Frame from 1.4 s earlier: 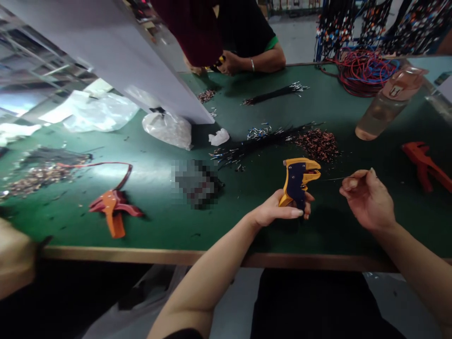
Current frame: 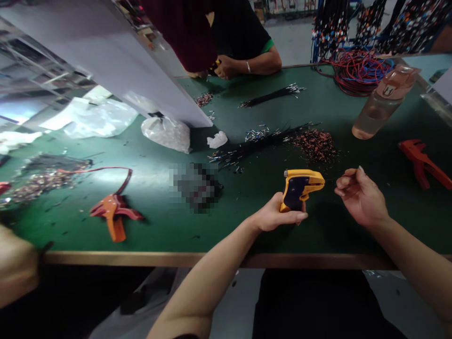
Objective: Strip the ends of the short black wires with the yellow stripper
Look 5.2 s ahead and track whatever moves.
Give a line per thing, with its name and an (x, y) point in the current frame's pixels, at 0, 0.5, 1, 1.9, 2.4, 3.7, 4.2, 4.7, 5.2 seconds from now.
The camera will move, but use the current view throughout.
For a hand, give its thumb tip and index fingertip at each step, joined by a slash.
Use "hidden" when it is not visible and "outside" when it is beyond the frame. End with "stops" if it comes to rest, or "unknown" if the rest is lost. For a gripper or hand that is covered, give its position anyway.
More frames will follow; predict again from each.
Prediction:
yellow and blue wire stripper: (297, 188) (291, 178) (282, 170) (286, 173) (289, 174) (289, 176) (290, 176) (298, 185) (297, 187)
short black wire: (346, 175) (347, 176) (340, 175) (352, 227) (358, 229) (358, 230) (348, 180) (344, 177) (345, 178)
left hand: (309, 218)/(300, 219) (308, 205)/(297, 206) (299, 202)/(301, 187) (305, 201)/(302, 189) (306, 203)/(303, 189) (308, 195)/(294, 205) (298, 210)/(306, 197) (301, 223)/(311, 207) (307, 218)/(306, 212)
right hand: (358, 167)/(347, 175) (358, 167)/(346, 175) (355, 169)/(341, 175) (326, 211)/(312, 207) (328, 208)/(314, 204) (327, 209)/(313, 208) (367, 172)/(350, 181) (358, 167)/(346, 176) (357, 167)/(347, 177)

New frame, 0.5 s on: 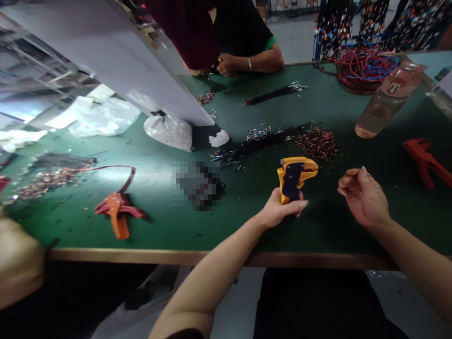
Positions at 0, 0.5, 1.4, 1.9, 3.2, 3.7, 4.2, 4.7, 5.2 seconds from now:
yellow and blue wire stripper: (293, 177) (284, 169) (288, 171) (291, 173) (291, 175) (292, 175) (300, 184) (299, 186) (302, 189)
short black wire: (350, 175) (343, 175) (355, 227) (361, 230) (361, 231) (351, 180) stops
left hand: (310, 204)/(299, 205) (301, 201)/(303, 186) (307, 201)/(304, 188) (308, 202)/(305, 188) (310, 195)/(296, 204) (300, 210)/(308, 196) (303, 223)/(313, 206) (310, 218)/(308, 212) (318, 219)/(305, 218)
right hand: (362, 167)/(349, 174) (358, 168)/(343, 175) (329, 211)/(315, 206) (330, 207)/(316, 204) (329, 209)/(315, 207) (370, 171)/(353, 181) (362, 166)/(348, 175) stops

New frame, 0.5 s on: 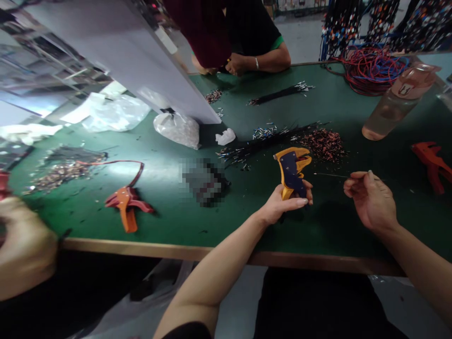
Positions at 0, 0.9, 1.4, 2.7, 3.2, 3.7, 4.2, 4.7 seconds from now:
yellow and blue wire stripper: (290, 169) (294, 172) (297, 174) (297, 176) (298, 176) (306, 185) (305, 187) (307, 190)
short black wire: (350, 177) (363, 230) (369, 234) (369, 235) (358, 182) stops
left hand: (307, 203)/(309, 187) (313, 202)/(310, 189) (314, 203)/(311, 189) (316, 196)/(301, 205) (306, 211)/(313, 197) (309, 224)/(319, 208) (316, 219)/(313, 213) (324, 221)/(310, 219)
right hand: (366, 171)/(350, 177) (335, 213)/(321, 208) (337, 210)/(323, 206) (336, 211)/(322, 209) (379, 174)/(361, 183) (370, 169)/(355, 178) stops

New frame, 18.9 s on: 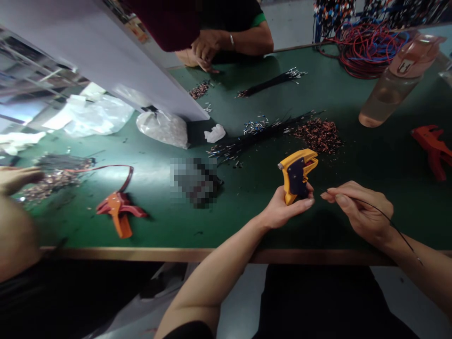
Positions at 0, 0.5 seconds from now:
short black wire: (379, 211) (370, 204)
left hand: (316, 203)/(311, 193) (317, 196)/(304, 204)

